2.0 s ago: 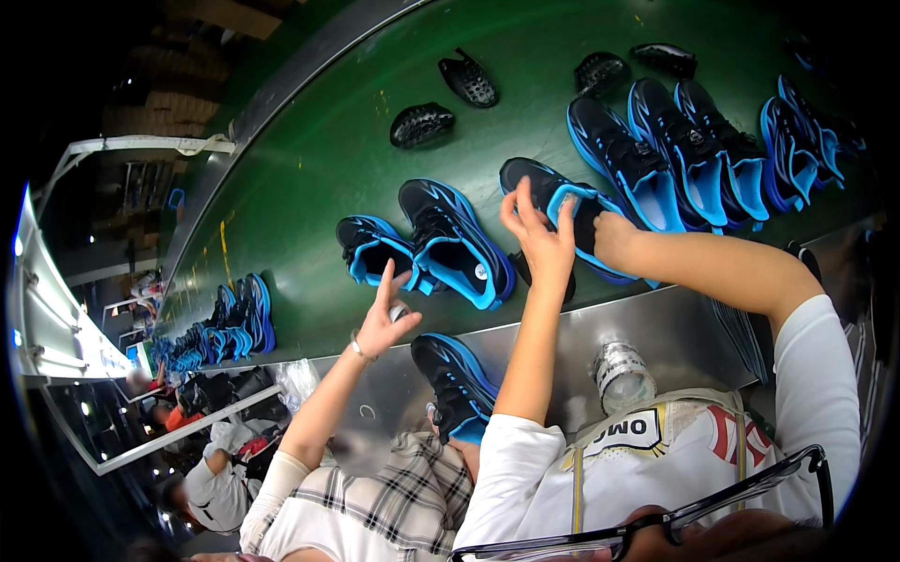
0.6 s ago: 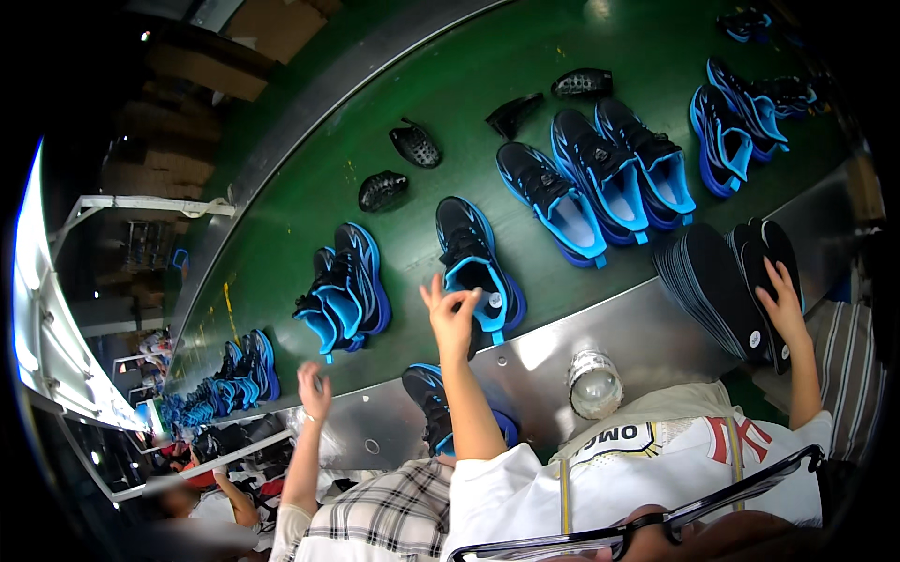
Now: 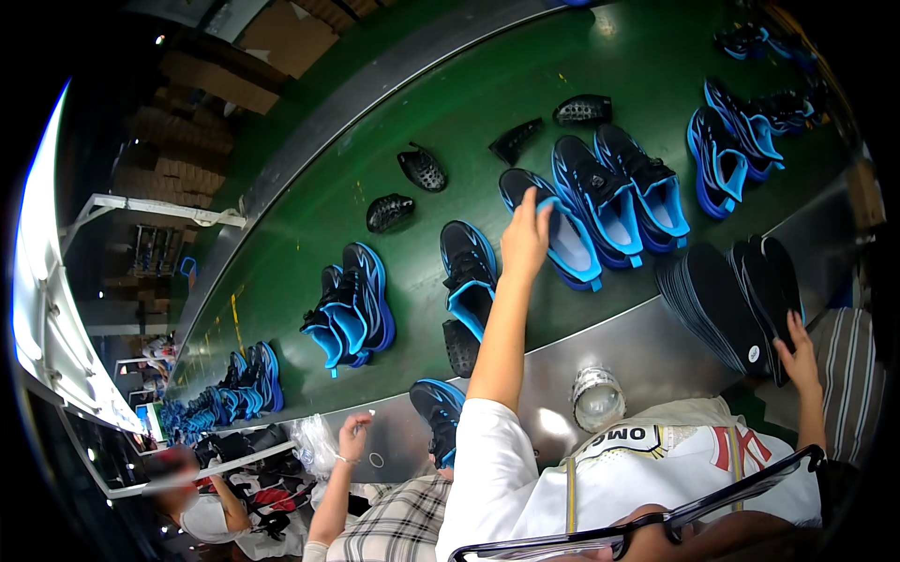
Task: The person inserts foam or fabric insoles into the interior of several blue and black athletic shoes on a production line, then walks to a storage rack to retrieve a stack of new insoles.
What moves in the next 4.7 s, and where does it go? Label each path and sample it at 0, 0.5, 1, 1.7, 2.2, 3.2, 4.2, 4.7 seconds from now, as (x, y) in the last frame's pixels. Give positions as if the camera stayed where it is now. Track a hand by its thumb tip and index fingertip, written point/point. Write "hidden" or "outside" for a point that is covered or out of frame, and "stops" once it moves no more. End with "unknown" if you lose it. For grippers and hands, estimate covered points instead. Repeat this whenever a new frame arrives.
black and blue athletic shoe: (554, 225) (550, 248) (544, 249) (545, 251) (548, 248) (502, 264) stops
black and blue athletic shoe: (596, 197) (596, 197) (596, 197) (596, 197) (596, 197) (594, 199) (583, 234) (575, 230)
black insole with blue underside: (782, 295) (589, 267) (565, 256) (561, 263) (575, 263) (518, 281) stops
black insole with blue underside: hidden hidden hidden hidden hidden (744, 282) (612, 236) (595, 235)
left hand: (550, 212)/(530, 190) (540, 223)/(524, 223) (539, 232)/(521, 228) (536, 238)/(529, 236) (549, 240)/(526, 227) (602, 194)/(590, 166) (558, 216)/(563, 215) (552, 220)/(555, 218)
right hand: (783, 341)/(791, 308) (601, 274)/(605, 273) (590, 283)/(590, 272) (585, 279)/(582, 270) (591, 305)/(606, 294) (767, 338)/(775, 316) (654, 259)/(652, 255) (633, 256)/(631, 254)

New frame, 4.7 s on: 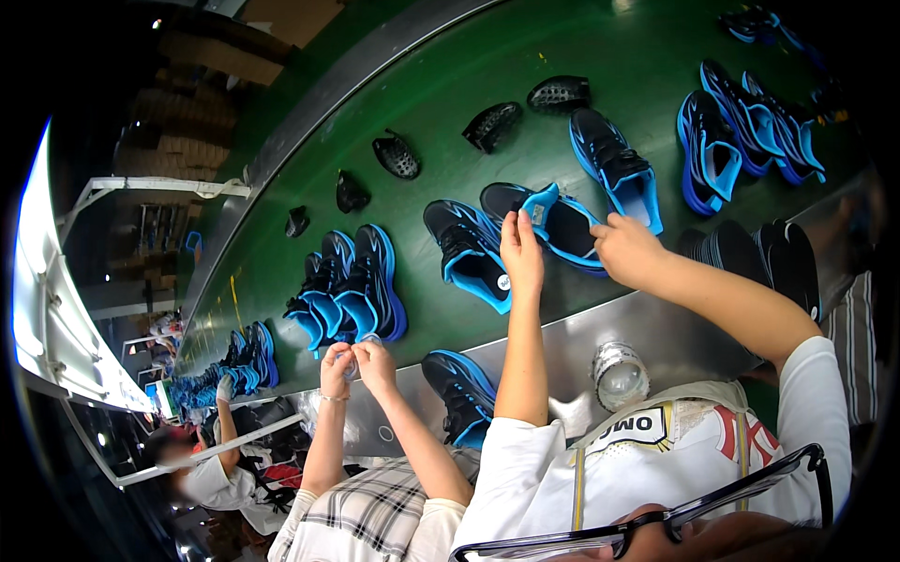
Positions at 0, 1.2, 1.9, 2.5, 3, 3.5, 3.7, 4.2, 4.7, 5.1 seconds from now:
black and blue athletic shoe: (616, 169) (616, 169) (616, 169) (616, 169) (616, 169) (621, 182) (636, 192) (633, 191) (628, 190) (640, 169)
black insole with blue underside: hidden hidden hidden (805, 251) (819, 268) (800, 197) (714, 221) (662, 200) (651, 202) hidden
left hand: (518, 214)/(524, 211) (520, 217)/(523, 216) (541, 219)/(523, 205) (534, 222)/(531, 221) (485, 248)/(490, 262) (614, 150)/(593, 151) (617, 149)/(605, 174) (625, 159)/(622, 172) (621, 179)/(617, 165) (637, 148)/(631, 155)
right hand: (606, 256)/(604, 253) (591, 254)/(591, 248) (595, 280)/(598, 263) (622, 292)/(613, 273) (807, 301)/(811, 262) (803, 208)/(798, 211) (702, 216)/(703, 219) (678, 233)/(683, 219) (644, 199)/(642, 199) (657, 171)/(647, 163)

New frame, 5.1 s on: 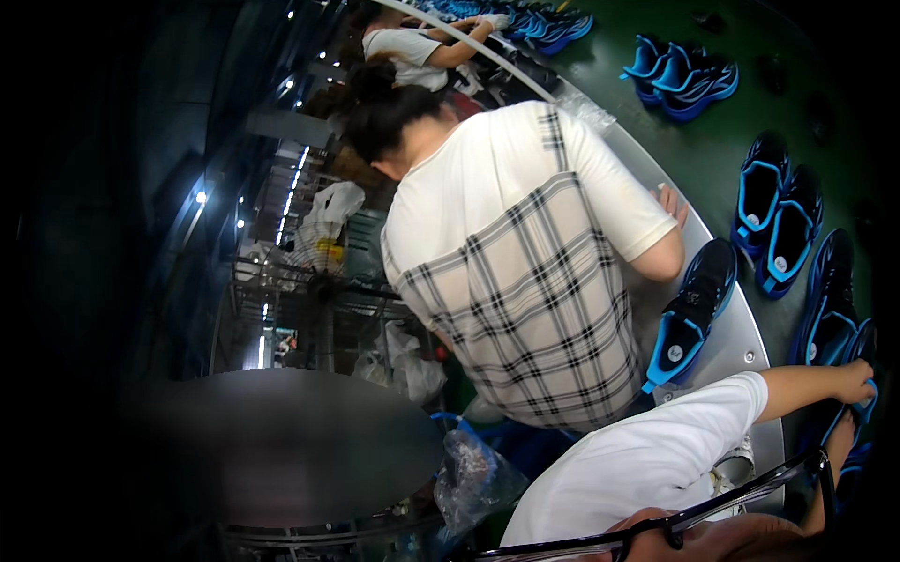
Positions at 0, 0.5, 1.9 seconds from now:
black and blue athletic shoe: (848, 400) (847, 386) (855, 421)
left hand: (865, 395)/(860, 389) (868, 382)/(866, 367) unknown
right hand: (842, 420)/(847, 408) (831, 414)/(835, 402) outside

